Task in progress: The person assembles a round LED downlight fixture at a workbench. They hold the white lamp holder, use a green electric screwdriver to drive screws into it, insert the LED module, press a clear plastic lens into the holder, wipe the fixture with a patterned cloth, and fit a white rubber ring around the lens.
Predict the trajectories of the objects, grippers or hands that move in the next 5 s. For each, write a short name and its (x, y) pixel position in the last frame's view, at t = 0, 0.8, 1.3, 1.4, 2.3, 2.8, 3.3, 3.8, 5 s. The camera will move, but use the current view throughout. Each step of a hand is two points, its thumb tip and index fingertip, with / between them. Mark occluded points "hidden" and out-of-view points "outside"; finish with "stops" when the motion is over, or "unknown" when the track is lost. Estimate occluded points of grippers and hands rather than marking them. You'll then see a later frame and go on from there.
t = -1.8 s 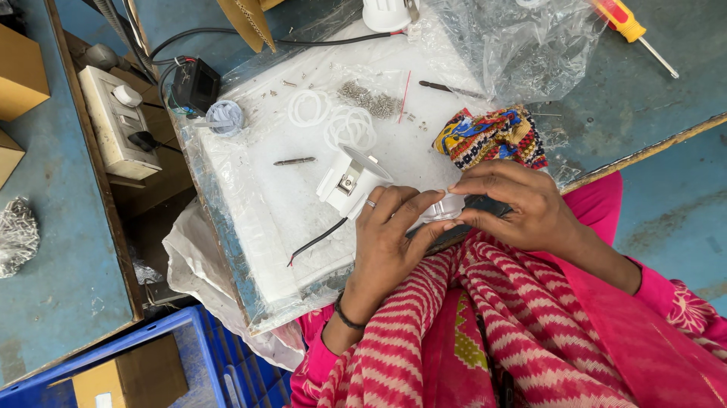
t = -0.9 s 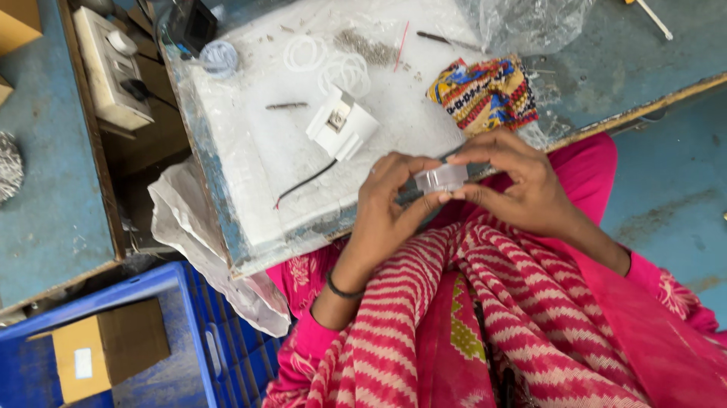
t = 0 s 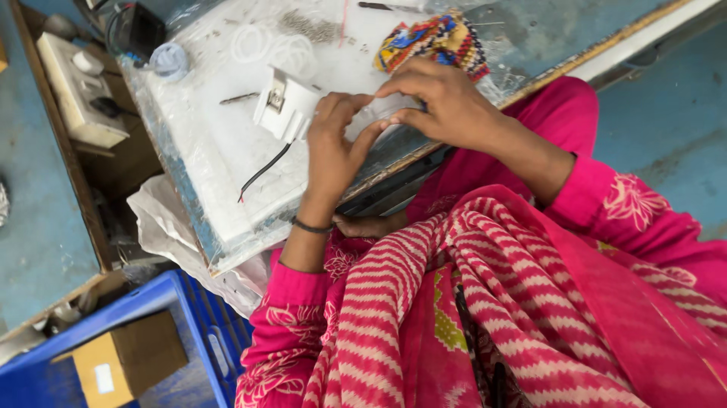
clear round plastic lens: (381, 112) (370, 101) (371, 94) (372, 93) (407, 114) (405, 115) (423, 123) (463, 121) (463, 152)
left hand: (384, 123)/(368, 100) (365, 116)/(355, 87) (367, 113)/(356, 83) (368, 117)/(354, 87) (395, 136)/(377, 102) (401, 140)/(370, 106) (415, 148)/(389, 118) (430, 136)/(416, 115) (458, 179)/(438, 134)
right hand: (395, 121)/(382, 92) (377, 113)/(369, 77) (380, 108)/(376, 71) (385, 107)/(380, 73) (423, 130)/(414, 84) (430, 133)/(428, 89) (451, 135)/(443, 90) (485, 131)/(501, 103) (489, 138)/(462, 120)

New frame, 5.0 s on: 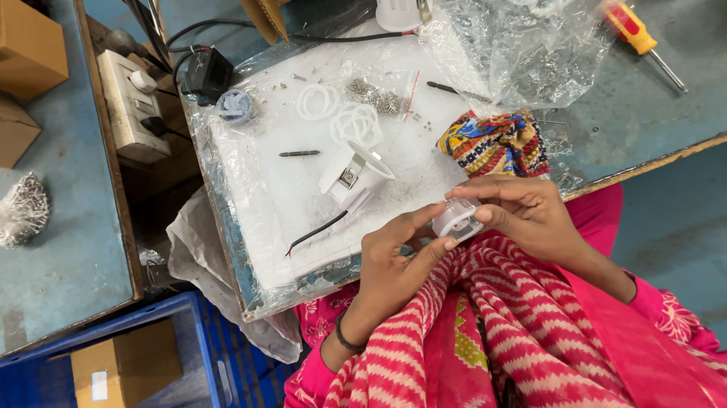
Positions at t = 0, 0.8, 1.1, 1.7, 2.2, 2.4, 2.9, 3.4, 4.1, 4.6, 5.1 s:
clear round plastic lens: (458, 220) (468, 225) (472, 231) (473, 214) (470, 217) (471, 214) (468, 209) (477, 220) (479, 226) (479, 235) (485, 239)
left hand: (451, 242)/(440, 206) (465, 252)/(453, 217) (470, 256)/(457, 223) (454, 230)/(452, 195) (455, 234)/(450, 197) (451, 229)/(448, 196) (448, 225)/(446, 192) (460, 244)/(449, 201) (468, 254)/(448, 204) (471, 262)/(469, 211) (477, 266)/(474, 211)
right hand: (479, 211)/(460, 192) (488, 224)/(471, 202) (491, 226)/(474, 210) (482, 195)/(465, 185) (474, 198)/(462, 189) (477, 195)/(461, 183) (491, 215)/(475, 179) (502, 228)/(488, 190) (503, 230)/(496, 194) (509, 230)/(500, 206) (515, 230)/(505, 211)

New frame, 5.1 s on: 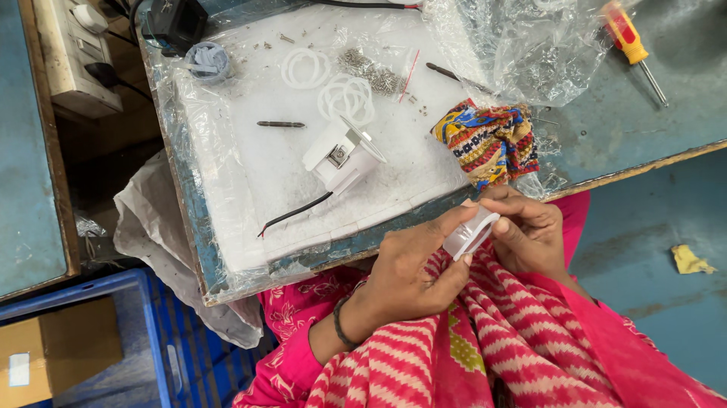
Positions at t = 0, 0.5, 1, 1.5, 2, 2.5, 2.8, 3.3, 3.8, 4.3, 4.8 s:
clear round plastic lens: (470, 232) (454, 209) (451, 202) (443, 214) (442, 204) (458, 190) (463, 189) (454, 188) (438, 181) (434, 187) (463, 174)
left hand: (462, 260)/(467, 203) (450, 230)/(444, 175) (433, 210)/(456, 183) (416, 203)/(453, 202) (445, 225)/(432, 185) (451, 223)/(431, 179) (459, 218)/(436, 180) (452, 208)/(434, 183) (433, 203)/(416, 170) (431, 203)/(420, 170) (388, 172)/(356, 92)
right hand: (497, 226)/(490, 206) (490, 204)/(478, 179) (467, 216)/(483, 181) (455, 220)/(466, 196) (452, 217)/(461, 182) (472, 202)/(481, 169) (479, 201)/(481, 170) (469, 199)/(470, 170) (450, 199)/(454, 158) (438, 212)/(449, 166) (497, 173)/(474, 144)

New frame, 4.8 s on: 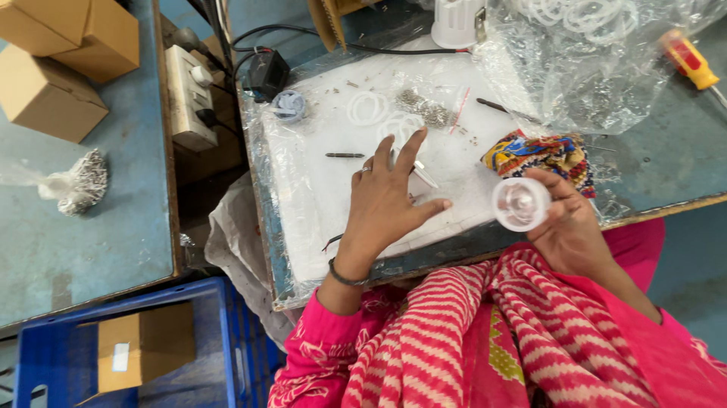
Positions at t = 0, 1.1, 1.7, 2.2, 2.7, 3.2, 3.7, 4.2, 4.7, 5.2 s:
clear round plastic lens: (520, 204) (607, 182) (592, 189) (579, 197) (475, 237) (472, 251) (449, 247) (446, 245) (442, 242) (445, 247)
white downlight housing with wire: (407, 177) (463, 248) (451, 232) (450, 233) (459, 244) (461, 250) (454, 250) stops
left hand: (444, 201)/(414, 129) (491, 295)/(443, 260) (478, 264)/(441, 238) (479, 266)/(443, 224) (480, 272)/(430, 216) (485, 274)/(438, 218) (478, 270)/(429, 222) (476, 272)/(424, 223) (472, 269)/(422, 220) (470, 275)/(421, 233)
right hand: (558, 204)/(532, 174) (643, 203)/(608, 180) (631, 207)/(594, 185) (622, 207)/(591, 179) (500, 263)/(492, 208) (490, 281)/(478, 241) (465, 276)/(446, 243) (466, 276)/(413, 240) (454, 268)/(386, 240) (478, 275)/(457, 214)

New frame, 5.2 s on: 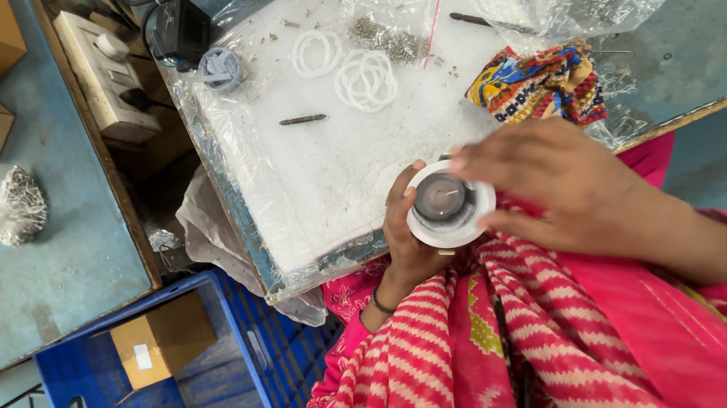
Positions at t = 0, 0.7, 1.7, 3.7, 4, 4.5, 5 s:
clear round plastic lens: (442, 198) (445, 200) (440, 199) (450, 176) stops
white downlight housing with wire: (450, 204) (457, 207) (449, 210) (460, 176) stops
left hand: (474, 221)/(413, 190) (455, 238)/(454, 202) (449, 239)/(443, 200) (478, 214)/(452, 177) stops
right hand: (485, 226)/(452, 165) (474, 247)/(460, 160) (476, 240)/(462, 148) outside outside outside outside

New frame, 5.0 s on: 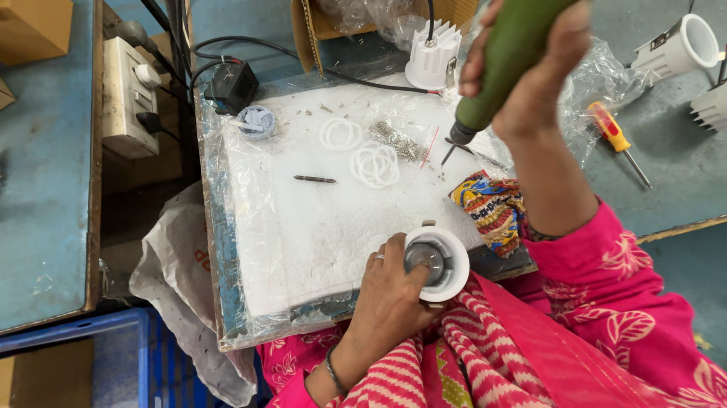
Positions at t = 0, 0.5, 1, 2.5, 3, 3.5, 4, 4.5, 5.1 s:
clear round plastic lens: (424, 262) (428, 265) (429, 269) (436, 274) (436, 274) (437, 275) (437, 276) (436, 262) (428, 261)
white downlight housing with wire: (433, 264) (440, 265) (440, 275) (449, 285) (449, 284) (450, 286) (449, 285) (449, 262) (436, 259)
green electric screwdriver: (505, 59) (631, 203) (566, 252) (551, 279) (553, 286) (539, 280) (509, 271) (499, 199) (584, 59)
left hand: (445, 300)/(427, 266) (446, 305)/(430, 271) (445, 316)/(432, 271) (431, 297)/(427, 282) (432, 292)/(428, 279) (434, 295)/(429, 281) (434, 301)/(431, 280) (448, 296)/(435, 269) (450, 291)/(429, 271)
right hand: (591, 38)/(493, 40) outside/(685, 203) (645, 270)/(664, 282) (613, 328)/(628, 327) (603, 345)/(624, 337) (583, 338)/(608, 327) (526, 322)/(549, 305) (530, 228)/(500, 176) outside/(567, 33)

